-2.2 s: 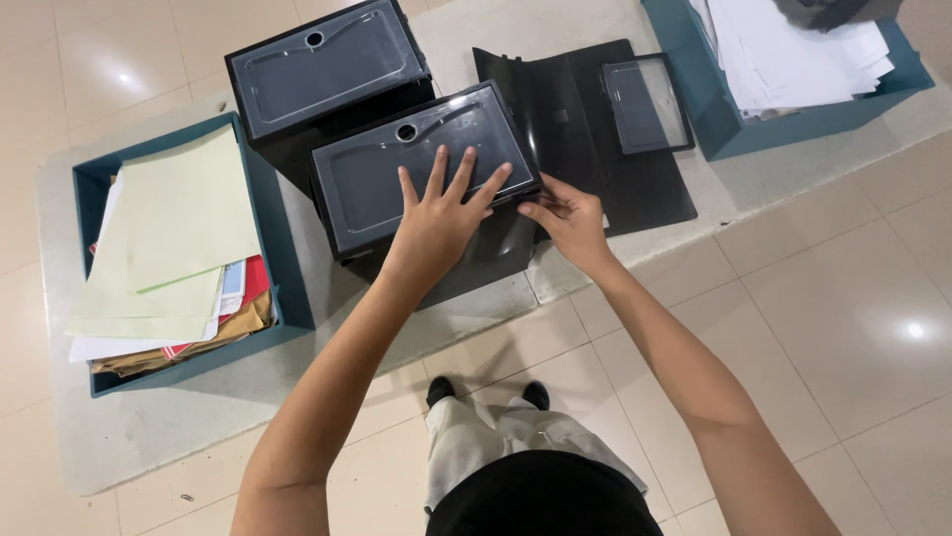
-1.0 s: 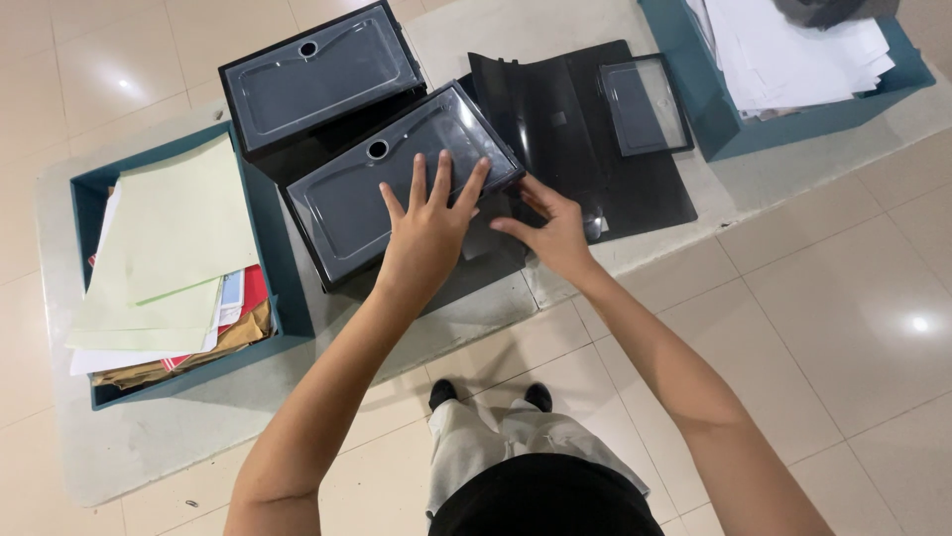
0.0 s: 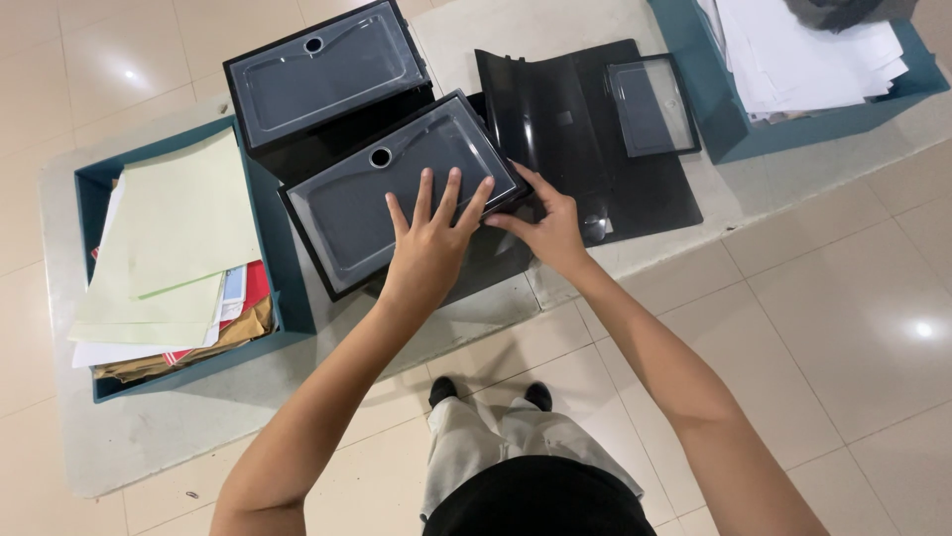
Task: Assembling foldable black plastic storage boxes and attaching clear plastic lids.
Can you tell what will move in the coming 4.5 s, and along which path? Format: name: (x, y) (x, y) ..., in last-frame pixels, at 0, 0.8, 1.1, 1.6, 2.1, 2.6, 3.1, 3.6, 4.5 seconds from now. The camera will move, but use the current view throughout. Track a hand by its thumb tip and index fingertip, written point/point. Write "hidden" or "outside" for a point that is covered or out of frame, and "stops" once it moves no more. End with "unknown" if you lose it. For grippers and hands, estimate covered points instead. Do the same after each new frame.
black plastic storage box with clear lid: (409, 204) (431, 189) (426, 192) (414, 200) (418, 198) (416, 198) (421, 197) (422, 200) (441, 209)
left hand: (458, 229)/(492, 179) (463, 225)/(513, 182) (471, 223)/(505, 176) (458, 220)/(485, 172) (467, 222)/(500, 176) (472, 219)/(488, 174) (475, 222)/(495, 178) (479, 220)/(493, 178) (504, 201)/(501, 148)
right hand: (489, 223)/(509, 160) (523, 208)/(514, 190) (520, 206)/(512, 184) (515, 205)/(515, 164) (516, 209)/(513, 201) (515, 209)/(510, 180) (516, 209)/(509, 179) (518, 209)/(519, 169) (519, 120)/(506, 94)

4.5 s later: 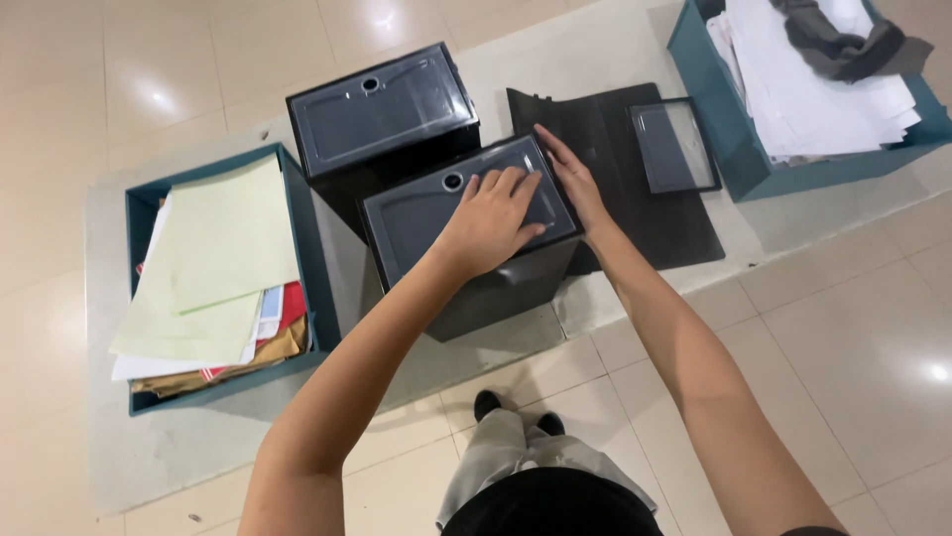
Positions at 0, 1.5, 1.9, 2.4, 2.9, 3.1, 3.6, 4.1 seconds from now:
left hand: (537, 226)/(537, 177) (548, 243)/(522, 126) (545, 237)/(521, 125) (537, 225)/(503, 132) (349, 222)/(382, 203) (347, 236)/(377, 215) (380, 233)/(392, 205) (356, 216)/(358, 212)
right hand: (552, 151)/(540, 126) (562, 146)/(528, 131) (542, 149)/(527, 139) (536, 152)/(519, 139) (528, 153)/(511, 138) (529, 153)/(512, 139) (532, 151)/(514, 136) (523, 158)/(506, 144)

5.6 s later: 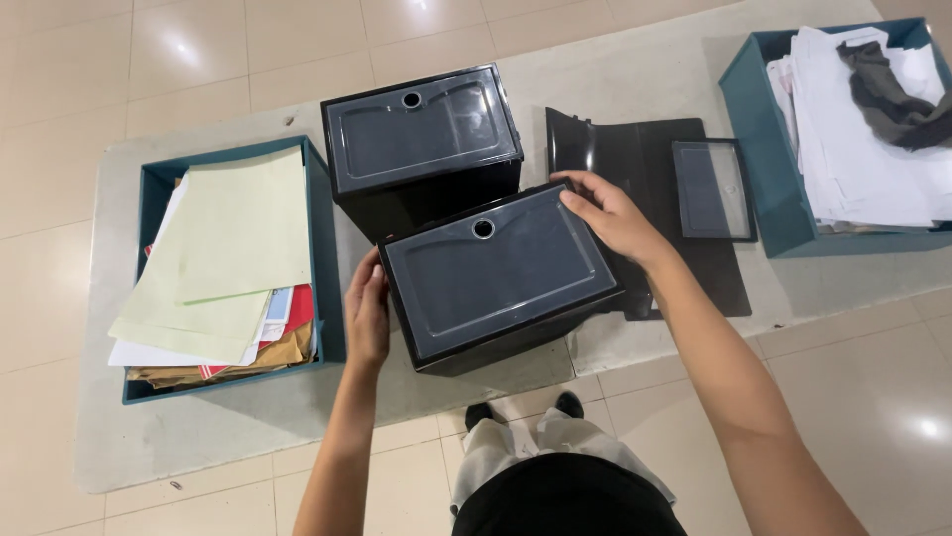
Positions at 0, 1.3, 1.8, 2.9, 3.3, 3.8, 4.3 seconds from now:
black plastic storage box with clear lid: (498, 278) (523, 267) (515, 271) (510, 273) (513, 272) (520, 270) (520, 264)
left hand: (375, 267)/(388, 244) (410, 245)/(421, 232) (436, 358)/(407, 277) (424, 352)/(403, 331) (422, 346)/(411, 330) (459, 332)/(444, 302) (441, 271)/(421, 273)
right hand: (564, 194)/(553, 182) (416, 296)/(413, 228) (418, 298)/(409, 228) (402, 291)/(397, 219) (403, 286)/(399, 216) (447, 255)/(444, 200) (569, 203)/(572, 166)

